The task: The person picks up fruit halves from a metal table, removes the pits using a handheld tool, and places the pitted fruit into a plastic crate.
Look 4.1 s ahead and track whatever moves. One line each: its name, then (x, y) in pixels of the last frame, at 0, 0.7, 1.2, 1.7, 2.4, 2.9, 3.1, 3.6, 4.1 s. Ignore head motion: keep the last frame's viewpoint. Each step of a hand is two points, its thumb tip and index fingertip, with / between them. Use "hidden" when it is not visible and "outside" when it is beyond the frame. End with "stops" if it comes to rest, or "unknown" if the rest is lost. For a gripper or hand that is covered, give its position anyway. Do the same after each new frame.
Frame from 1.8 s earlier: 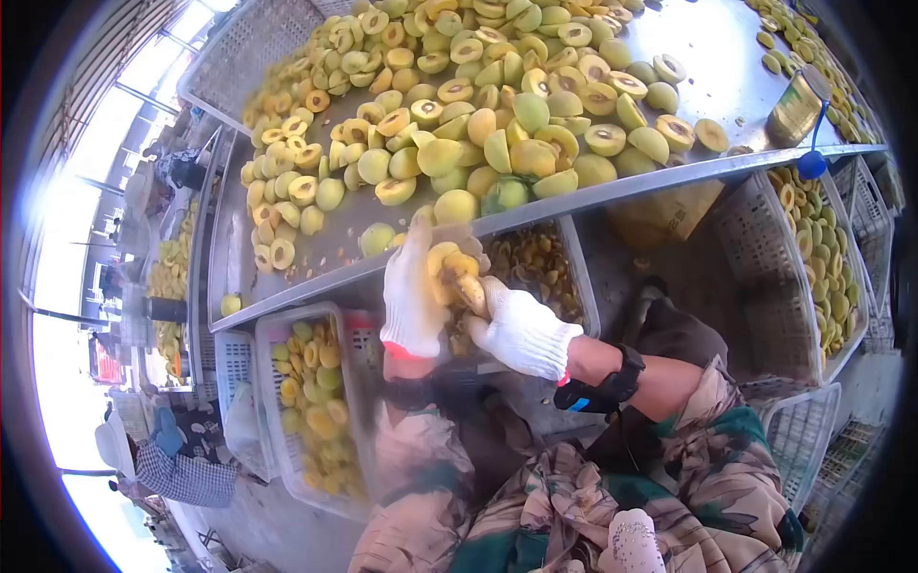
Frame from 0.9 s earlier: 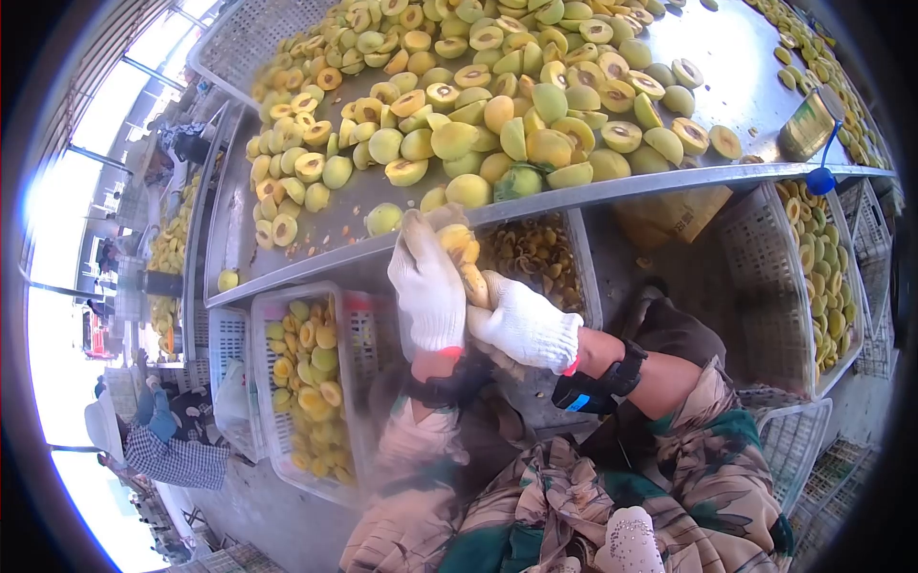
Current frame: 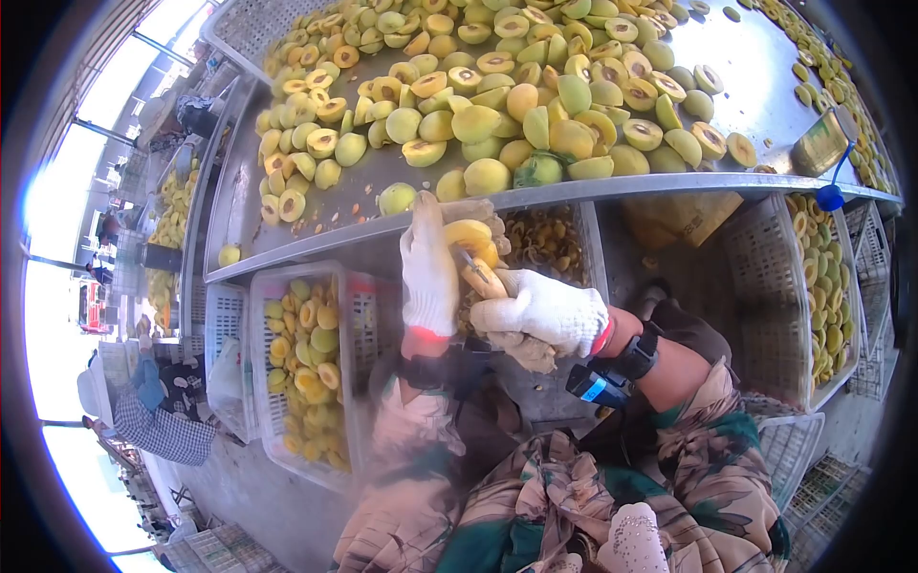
wooden-handled pitting tool: (480, 275) (489, 278) (525, 239) (495, 238) (480, 248) (468, 285) (479, 276) (503, 269) (516, 246)
yellow-green fruit half: (397, 199) (397, 199) (386, 178) (423, 176) (464, 214) (456, 244) (410, 271) hidden hidden
left hand: (420, 195)/(476, 211) (300, 258)/(283, 246) (385, 189)/(385, 159) (395, 182)/(425, 149) (416, 189)/(466, 192) (428, 198)/(476, 215) (370, 231)/(420, 237) (342, 220)/(333, 198) (431, 177)/(407, 147)
right hand: (474, 319)/(477, 320) (486, 322)/(499, 324) (517, 280)/(530, 294) (479, 271)/(483, 270) (477, 280)/(476, 274) (473, 330)/(484, 336) (486, 322)/(484, 323) (501, 310)/(507, 305) (512, 284)/(511, 283)

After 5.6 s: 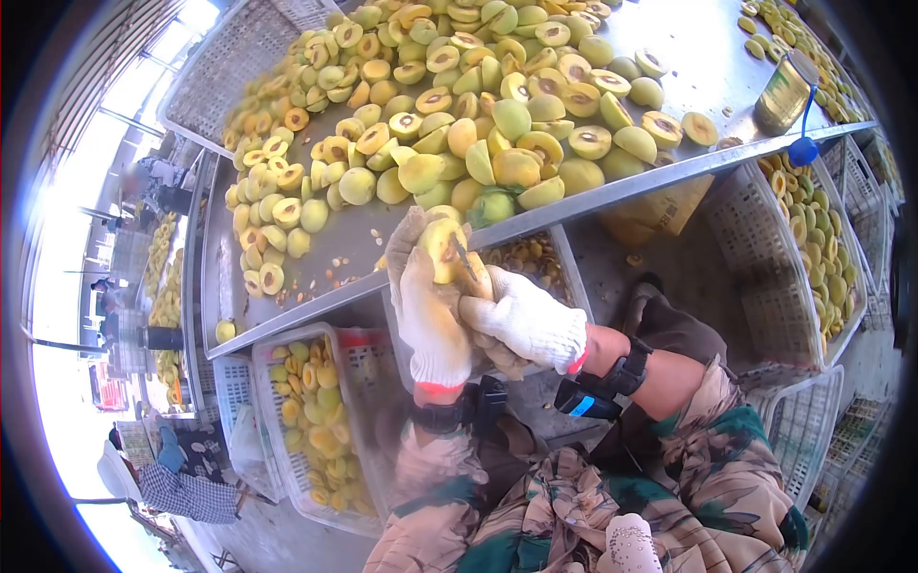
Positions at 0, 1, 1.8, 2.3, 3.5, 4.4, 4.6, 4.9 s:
wooden-handled pitting tool: (473, 272) (459, 291) (454, 282) (446, 301) (437, 336) (496, 280) (492, 282) (456, 321)
yellow-green fruit half: (443, 248) (409, 267) (424, 267) (426, 276) (394, 312) hidden hidden hidden
yellow fruit half: (407, 239) (407, 239) (407, 239) (407, 239) (407, 239) (404, 220) (388, 211) (425, 289)
left hand: (416, 253)/(416, 216) (365, 244)/(387, 229) (367, 243)/(417, 224) (378, 255)/(411, 236) (347, 279)/(390, 277) (407, 234)/(389, 205) (392, 216)/(382, 195) (383, 272)/(428, 248)
right hand: (462, 310)/(460, 312) (442, 328)/(448, 325) (446, 323)/(447, 304) (440, 338)/(435, 335) (443, 379)/(453, 374) (491, 325)/(496, 323) (488, 325)/(494, 321) (462, 361)/(458, 351)

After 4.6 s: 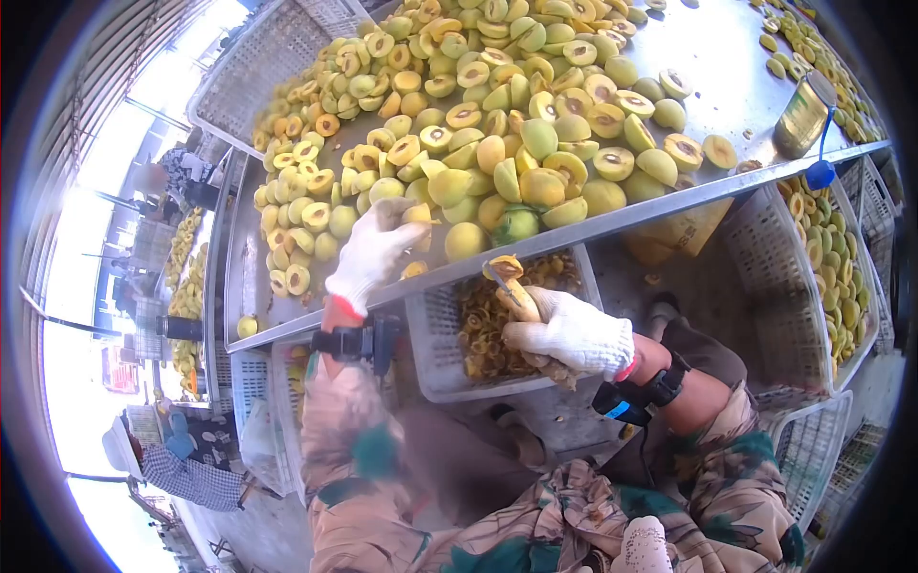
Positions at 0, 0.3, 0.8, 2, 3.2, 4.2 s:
wooden-handled pitting tool: (515, 297) (478, 331) (478, 314) (480, 325) (478, 326) (523, 250)
yellow fruit half: (417, 222) (449, 301) (449, 308) (457, 311) (408, 328) hidden
round pale green fruit half: (386, 192) (386, 192) (386, 192) (386, 192) (386, 192) (408, 217)
left hand: (421, 227)/(412, 206) (411, 281)/(455, 260) (421, 293)/(441, 275) (416, 276)/(466, 286) (367, 304)/(412, 300) (396, 227)/(403, 195)
right hand: (509, 337)/(514, 334) (482, 370)/(478, 360) (471, 351)/(471, 345) (478, 360)/(482, 350) (482, 368)/(493, 365) (498, 285)/(505, 281)

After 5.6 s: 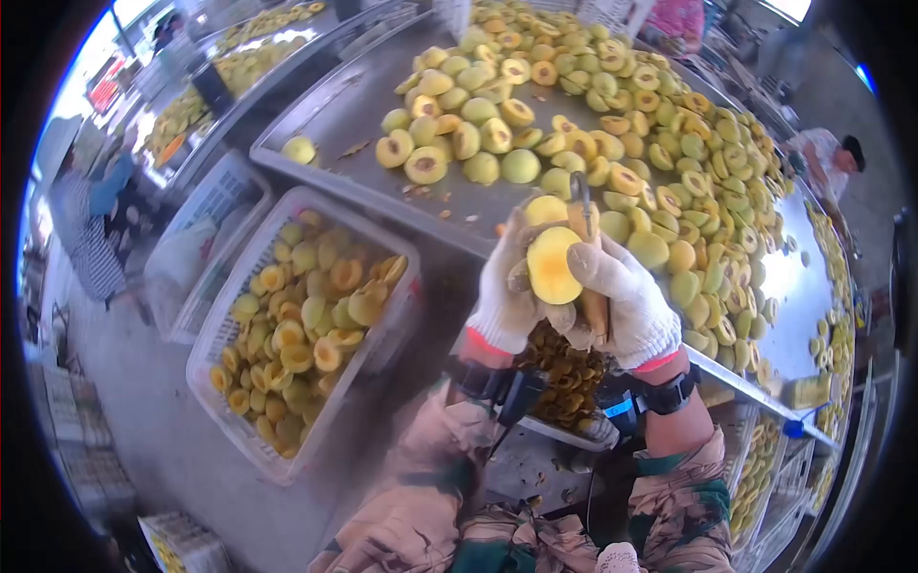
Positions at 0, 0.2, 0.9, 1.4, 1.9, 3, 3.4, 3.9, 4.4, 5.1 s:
wooden-handled pitting tool: (584, 222) (358, 219) (618, 319) (654, 333) (628, 351) (601, 371) (595, 372) (596, 369) (591, 365) (628, 385)
round pale green fruit half: (545, 216) (557, 230) (597, 277) (626, 286) (628, 327) (601, 356) (594, 354) (607, 350) (607, 344) (623, 353)
thin yellow fruit slice: (554, 265) (334, 270) hidden hidden hidden hidden hidden hidden hidden hidden
left hand: (511, 220)/(544, 204) (498, 228)/(529, 210) (565, 236)/(599, 236) (596, 250)/(625, 250) (615, 274)/(638, 293) (618, 318)/(600, 343) (611, 320)/(593, 341) (596, 305)/(619, 319) (611, 306)/(609, 324) (622, 296)/(631, 328)
right hand: (579, 250)/(545, 244) (323, 273)/(354, 228) (598, 346)/(598, 324) (640, 354)/(628, 336) (620, 374)/(625, 357) (595, 395)/(605, 386) (588, 395)/(598, 384) (588, 389)/(598, 363) (581, 387)/(586, 380) (616, 409)/(605, 409)

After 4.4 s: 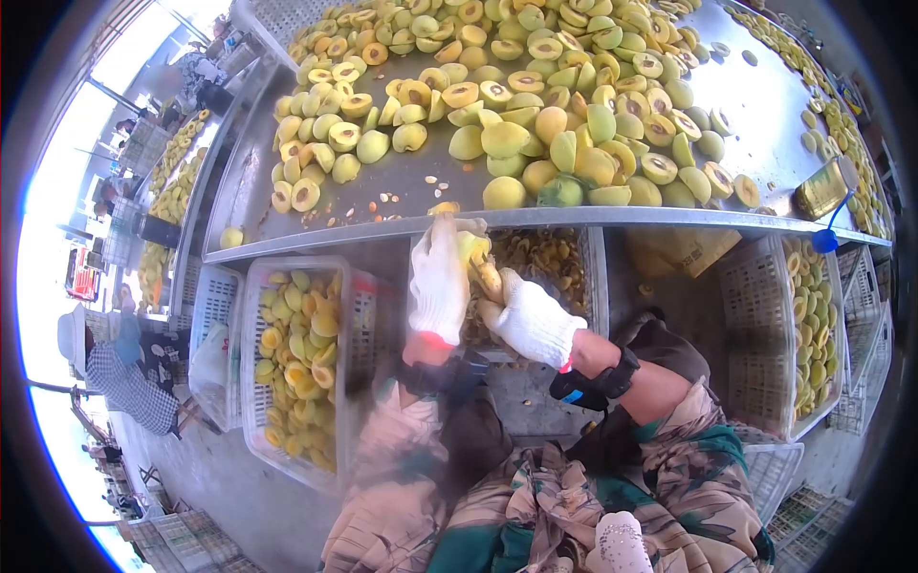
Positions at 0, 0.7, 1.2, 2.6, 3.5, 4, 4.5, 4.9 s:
wooden-handled pitting tool: (488, 278) (492, 283) (488, 296) (484, 315) (472, 316) (478, 319) (484, 312) (482, 308)
round pale green fruit half: (470, 252) (481, 253) (481, 263) (284, 384) hidden hidden hidden hidden
left hand: (446, 217)/(476, 232) (435, 205)/(491, 224) (435, 206)/(500, 233) (252, 387)/(275, 369) (299, 388)/(293, 379) (313, 340)/(302, 319) (300, 309)/(286, 294) (289, 338)/(277, 329)
right hand: (483, 304)/(495, 294) (485, 313)/(484, 317) (475, 329)/(485, 329) (480, 344)/(491, 336) (466, 341)/(479, 335) (473, 343)/(488, 338) (479, 335)/(493, 329) (476, 332)/(492, 327)

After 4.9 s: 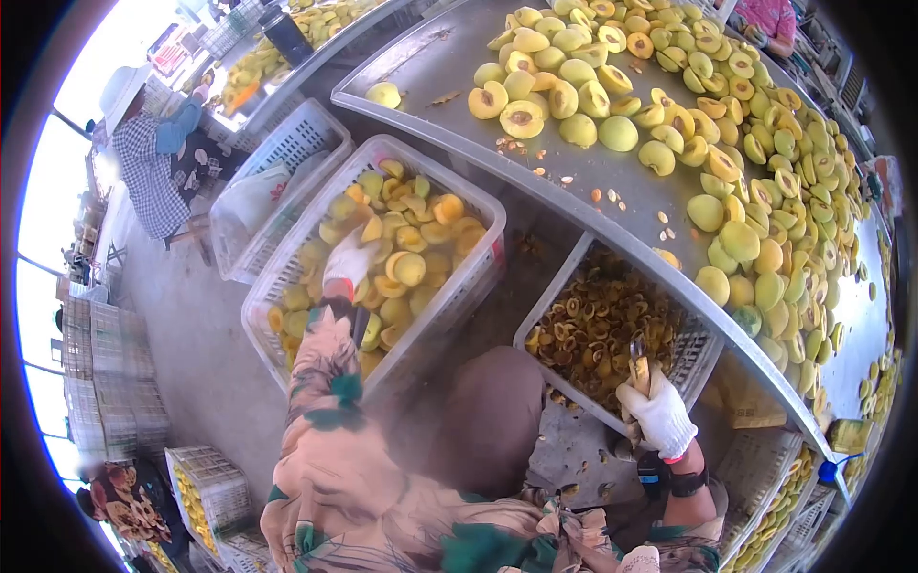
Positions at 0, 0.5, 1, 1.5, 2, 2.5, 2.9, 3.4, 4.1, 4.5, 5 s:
wooden-handled pitting tool: (638, 371) (633, 380) (638, 381) (643, 386) (648, 375) (694, 425) (794, 430) (802, 353) (770, 368) (771, 367) (763, 358)
large yellow-green fruit half: (739, 239) (739, 239) (739, 239) (739, 239) (739, 239) (739, 239) (739, 239) (741, 242) (729, 282) (729, 315) (711, 332)
left hand: (377, 242)/(366, 222) (320, 339)/(317, 312) (461, 220)/(464, 210) (447, 248)/(449, 240) (459, 238)/(457, 223) (470, 216)/(465, 210) (459, 196)/(455, 193) (760, 248)/(761, 215) (742, 319)/(769, 303) (720, 343)/(763, 352) (748, 328)/(734, 337)
right hand: (622, 390)/(632, 392) (616, 400)/(626, 398) (623, 399)/(634, 397) (631, 402)/(639, 397) (631, 393)/(637, 396) (670, 443)/(681, 442) (771, 439)/(773, 443) (789, 361)/(783, 358) (760, 385)/(747, 379) (770, 366)/(742, 367) (752, 372)/(746, 345)

